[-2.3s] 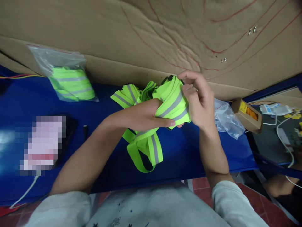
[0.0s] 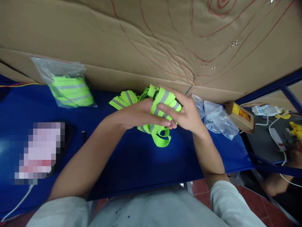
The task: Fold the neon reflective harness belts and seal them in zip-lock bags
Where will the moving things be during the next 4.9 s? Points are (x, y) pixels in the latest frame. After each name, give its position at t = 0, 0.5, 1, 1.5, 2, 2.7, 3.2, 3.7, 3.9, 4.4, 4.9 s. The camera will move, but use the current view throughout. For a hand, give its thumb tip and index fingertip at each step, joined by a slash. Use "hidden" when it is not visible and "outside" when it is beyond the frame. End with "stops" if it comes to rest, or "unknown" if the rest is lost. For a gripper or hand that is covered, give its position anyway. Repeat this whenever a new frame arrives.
neon reflective harness belt: (163, 108) (179, 96) (186, 94) (185, 94) (193, 94) (171, 107) (166, 110) (168, 107) (168, 108) (173, 104) (173, 106)
left hand: (173, 125)/(175, 124) (169, 109)/(171, 100) (168, 94)/(169, 94) (175, 100)/(170, 105) (177, 107)/(170, 87) (175, 130)/(173, 122) (177, 129)/(179, 108) (181, 128)/(179, 121) (187, 133)/(185, 131) (181, 133)/(175, 132) (174, 134)/(171, 136)
right hand: (160, 106)/(158, 89) (181, 88)/(178, 89) (191, 85)/(191, 75) (192, 84)/(189, 80) (197, 86)/(200, 71) (182, 96)/(167, 102) (176, 95)/(167, 86) (159, 107)/(164, 83) (161, 108)/(165, 84) (171, 97)/(170, 87) (181, 89)/(166, 94)

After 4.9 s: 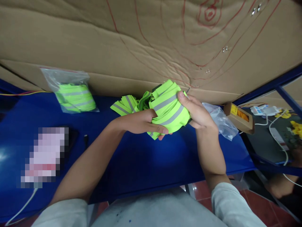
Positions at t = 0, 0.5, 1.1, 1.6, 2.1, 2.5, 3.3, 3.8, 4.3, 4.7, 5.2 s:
neon reflective harness belt: (170, 108) (163, 112) (162, 101) (166, 93) (174, 91) (159, 85) (140, 123) (148, 139) (152, 145) (155, 147) (159, 141)
clear zip-lock bag: (198, 106) (198, 106) (198, 106) (198, 106) (198, 106) (198, 106) (176, 132) (172, 143) (169, 147) (167, 146) (165, 137)
left hand: (171, 134)/(168, 136) (169, 130)/(169, 135) (162, 113)/(147, 111) (171, 96)/(172, 95) (169, 95)/(170, 96) (156, 88)/(160, 88) (142, 127)/(142, 118) (149, 143)/(151, 133) (153, 148)/(155, 143) (158, 150)/(159, 136) (162, 145)/(159, 134)
right hand: (176, 91)/(163, 96) (166, 107)/(159, 96) (159, 112)/(157, 88) (175, 98)/(171, 87) (179, 101)/(186, 81) (169, 94)/(167, 79) (187, 130)/(182, 122) (179, 134)/(171, 128) (169, 139)/(162, 134) (167, 139)/(159, 134) (168, 134)/(164, 127)

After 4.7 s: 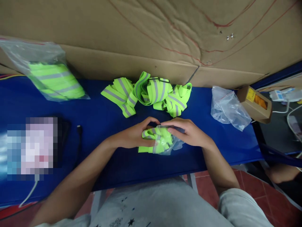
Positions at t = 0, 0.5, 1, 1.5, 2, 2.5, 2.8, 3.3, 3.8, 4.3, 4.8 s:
neon reflective harness belt: (156, 139) (159, 133) (158, 118) (156, 117) (155, 109) (164, 102) (167, 103) (157, 144) (152, 150) (150, 150) (150, 147)
clear zip-lock bag: (169, 140) (167, 130) (166, 108) (159, 106) (153, 98) (164, 103) (168, 105) (157, 142) (153, 145) (151, 145) (150, 142)
left hand: (158, 144)/(160, 127) (163, 138)/(160, 124) (158, 127)/(149, 115) (160, 122)/(150, 113) (145, 115)/(159, 108) (167, 137)/(171, 120) (158, 131)/(160, 115) (156, 133)/(157, 128) (156, 129)/(163, 127) (155, 127)/(159, 122) (145, 117)/(156, 122)
right hand: (168, 131)/(159, 125) (170, 126)/(164, 119) (159, 135)/(150, 127) (155, 139)/(147, 138) (160, 130)/(158, 119) (172, 117)/(174, 113) (177, 117)/(190, 119) (170, 140)/(165, 120) (164, 141)/(164, 135) (168, 136)/(165, 125) (168, 128)/(170, 129)

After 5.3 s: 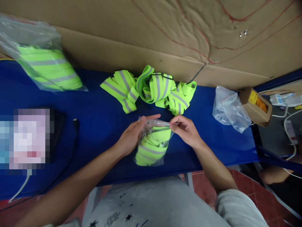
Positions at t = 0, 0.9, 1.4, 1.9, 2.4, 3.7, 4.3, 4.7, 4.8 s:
neon reflective harness belt: (153, 146) (156, 152) (157, 158) (157, 161) (158, 161) (192, 100) (208, 96) stops
clear zip-lock bag: (153, 141) (157, 147) (157, 154) (157, 157) (158, 159) (193, 91) (208, 93) stops
left hand: (147, 115)/(158, 116) (164, 139)/(167, 125) (167, 144)/(169, 125) (168, 148)/(171, 125) (171, 151)/(176, 133) (152, 126)/(152, 106) (141, 116)/(142, 114) (113, 99)/(116, 83) (124, 99)/(122, 74)
right hand: (169, 125)/(171, 126) (167, 131)/(168, 131) (164, 135)/(164, 134) (160, 139)/(161, 136) (160, 139)/(159, 138) (198, 114)/(200, 103) (214, 102)/(226, 93) (198, 108)/(201, 97) (189, 111)/(188, 101)

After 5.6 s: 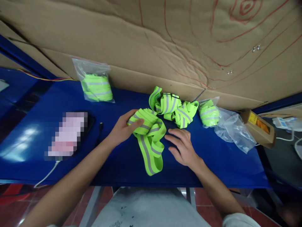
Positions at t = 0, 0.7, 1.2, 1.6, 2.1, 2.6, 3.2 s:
neon reflective harness belt: (149, 134) (160, 146) (161, 151) (161, 154) (162, 151) (164, 155) (159, 157)
left hand: (145, 119)/(144, 114) (162, 130)/(163, 131) (163, 156)/(172, 125) (167, 142)/(167, 132) (167, 145)/(168, 127) (166, 149)/(170, 124) (162, 144)/(166, 138)
right hand: (171, 148)/(166, 137) (166, 147)/(163, 139) (170, 137)/(167, 135) (179, 128)/(169, 127) (170, 138)/(171, 125) (181, 125)/(166, 132) (171, 132)/(168, 136)

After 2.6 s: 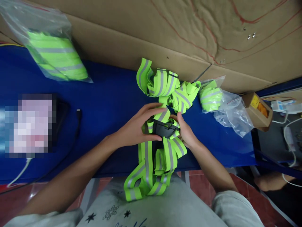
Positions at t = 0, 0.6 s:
neon reflective harness belt: (159, 146) (154, 149)
left hand: (162, 139)/(167, 110) (157, 132)/(161, 127)
right hand: (179, 111)/(162, 118) (167, 120)/(163, 123)

